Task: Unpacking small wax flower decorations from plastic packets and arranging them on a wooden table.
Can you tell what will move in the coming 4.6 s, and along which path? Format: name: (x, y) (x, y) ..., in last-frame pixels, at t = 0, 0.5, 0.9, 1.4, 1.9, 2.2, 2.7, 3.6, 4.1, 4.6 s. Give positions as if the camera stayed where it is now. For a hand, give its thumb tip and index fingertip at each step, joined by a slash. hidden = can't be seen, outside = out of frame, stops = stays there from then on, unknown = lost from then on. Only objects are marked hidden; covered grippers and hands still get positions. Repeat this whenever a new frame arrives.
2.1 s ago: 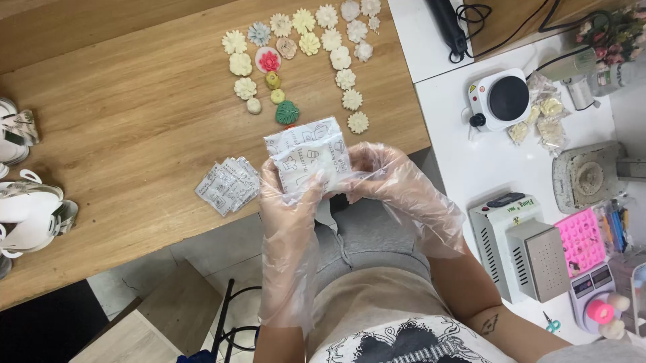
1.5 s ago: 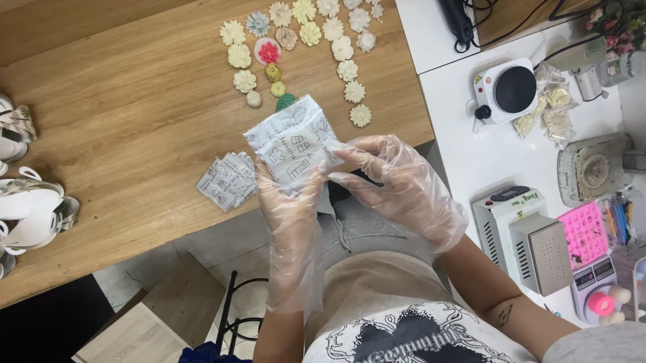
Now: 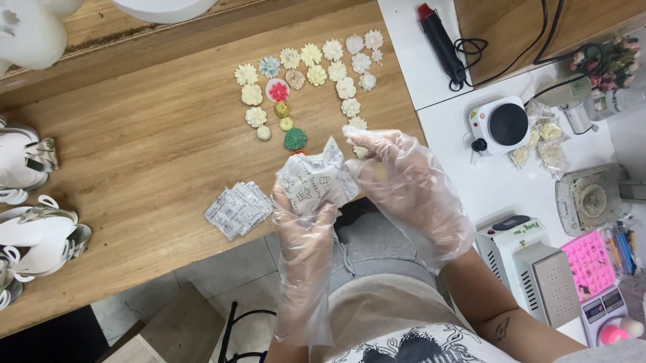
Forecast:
printed plastic packet: (316, 182) (314, 198) (311, 199) (328, 222) (210, 247) (222, 246) (232, 242) (282, 227) (295, 275) (310, 289)
round wax disc with pink flowers: hidden hidden hidden hidden (321, 192) (306, 186) (300, 180) stops
left hand: (334, 198)/(299, 168) (302, 198)/(288, 191) (285, 202)/(285, 197) (308, 209)/(306, 193) (190, 253)/(203, 244) (204, 253)/(216, 251) (209, 246)/(219, 238) (257, 233)/(243, 220) (278, 263)/(275, 242) (277, 295)/(277, 270)
right hand: (352, 166)/(352, 136) (355, 173)/(353, 172) (350, 196)/(350, 188) (336, 233)/(326, 217) (330, 199)/(329, 192) (316, 197)/(308, 187) (305, 192)/(312, 165) (300, 228)/(296, 219) (301, 242)/(288, 234) (320, 250)/(311, 252)

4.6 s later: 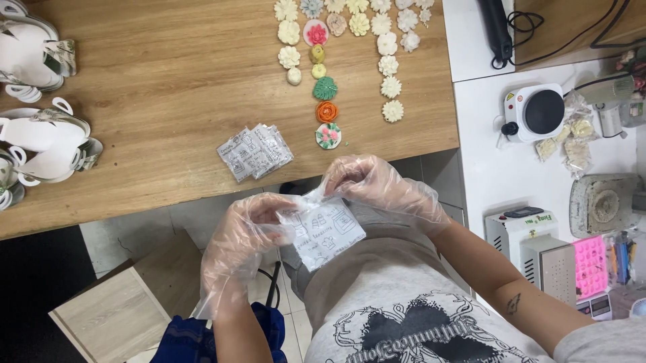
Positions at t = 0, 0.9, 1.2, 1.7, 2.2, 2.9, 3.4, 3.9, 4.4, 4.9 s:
printed plastic packet: (325, 230) (275, 211) (240, 145) hidden hidden hidden hidden hidden hidden hidden
stack of empty printed packets: (254, 152) (254, 152) (254, 152) (249, 145) (258, 139) (264, 133) (276, 139) (277, 136) (248, 121) (227, 90)
left hand: (292, 228)/(296, 204) (258, 225)/(260, 207) (218, 172)/(212, 167) (230, 149)/(202, 143) (264, 148)/(223, 135) (242, 134)/(242, 122) (274, 150)/(273, 150) (268, 148)/(260, 129) (228, 135)/(230, 117) (198, 113)/(213, 95)
right hand: (341, 195)/(331, 195) (287, 213)/(283, 203) (248, 151)/(260, 152) (266, 134)/(287, 117) (262, 148)/(265, 140) (274, 140)/(269, 128) (273, 136)/(268, 115) (282, 131)/(290, 95) (266, 131)/(274, 103) (277, 77)/(275, 60)

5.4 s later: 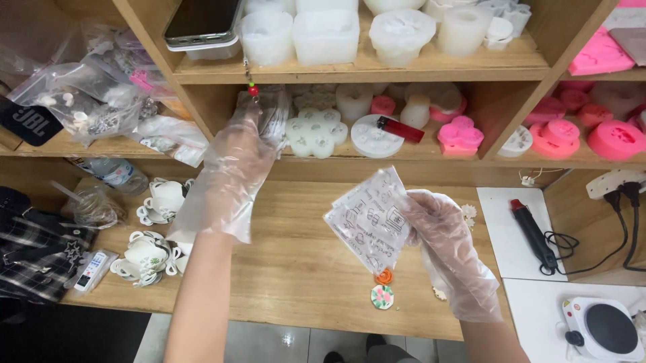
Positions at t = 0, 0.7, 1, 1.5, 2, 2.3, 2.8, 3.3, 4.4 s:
stack of empty printed packets: (371, 219) (266, 121) (266, 122) (261, 122) (251, 124) (254, 127) (256, 127) (272, 126) hidden
flat grey lid: (258, 109) (244, 99) (249, 100) (235, 110) (217, 117) (221, 100) (230, 103) (250, 113) hidden
left hand: (271, 131)/(252, 108) (256, 144)/(243, 129) (246, 139)/(243, 132) (232, 136)/(223, 133) (218, 139)/(208, 131) (221, 118)/(220, 112) (235, 120)/(241, 117) (253, 133)/(250, 126) (429, 341)/(431, 341)
right hand: (404, 205)/(396, 206) (288, 83)/(283, 84) (288, 76)/(282, 77) (291, 74)/(278, 85) (274, 91)/(273, 77) (274, 94)/(274, 83) (275, 99)/(274, 89) (286, 93)/(290, 79) outside

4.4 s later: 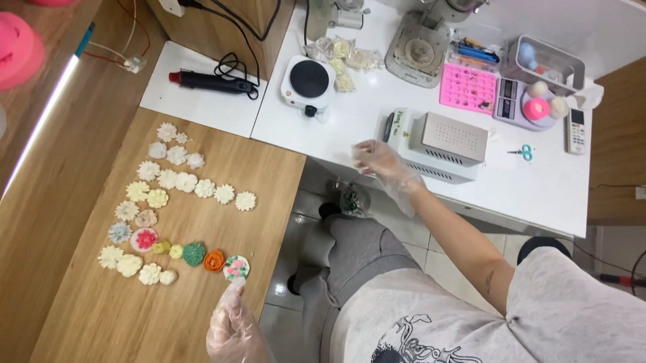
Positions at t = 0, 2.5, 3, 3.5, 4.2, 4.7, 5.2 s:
black round-seat chair draped with blue cloth: hidden outside outside outside outside outside (442, 336)
left hand: (234, 299)/(238, 291) outside outside (410, 354)/(406, 333) outside outside (419, 256)/(393, 249)
right hand: (352, 152)/(354, 152) (204, 353)/(191, 347) (156, 332)/(146, 321) outside outside outside outside

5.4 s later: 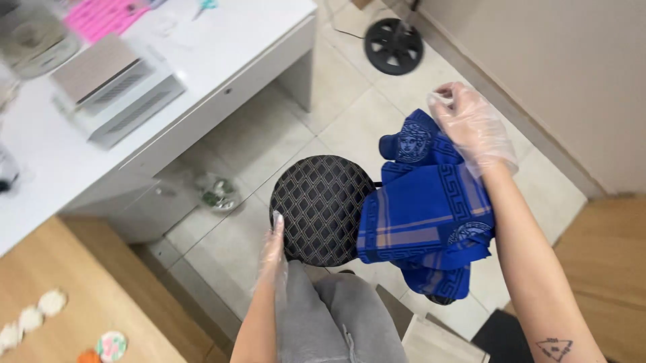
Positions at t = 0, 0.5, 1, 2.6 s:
black round-seat chair draped with blue cloth: (358, 212) (352, 220) (337, 238) (250, 323)
left hand: (278, 219)/(270, 231) (282, 269)/(281, 283) (284, 321)/(286, 318) outside
right hand: (433, 101)/(443, 93) (363, 109)/(366, 98) (309, 153)/(310, 133) (285, 141)/(291, 121)

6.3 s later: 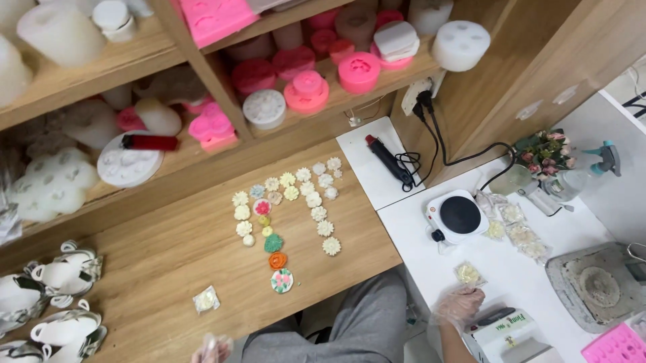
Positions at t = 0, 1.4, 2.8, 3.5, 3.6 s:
small printed packet with yellowish wax flower: (468, 274) (184, 295) (190, 354) (193, 349) (194, 344)
left hand: (216, 343)/(217, 334) (186, 304)/(211, 278) (193, 352)/(191, 342) (195, 348)/(193, 339) (196, 342)/(196, 334)
right hand: (470, 286)/(475, 292) (187, 330)/(192, 290) (267, 282)/(274, 281) (254, 265)/(257, 269) (259, 259)/(260, 264)

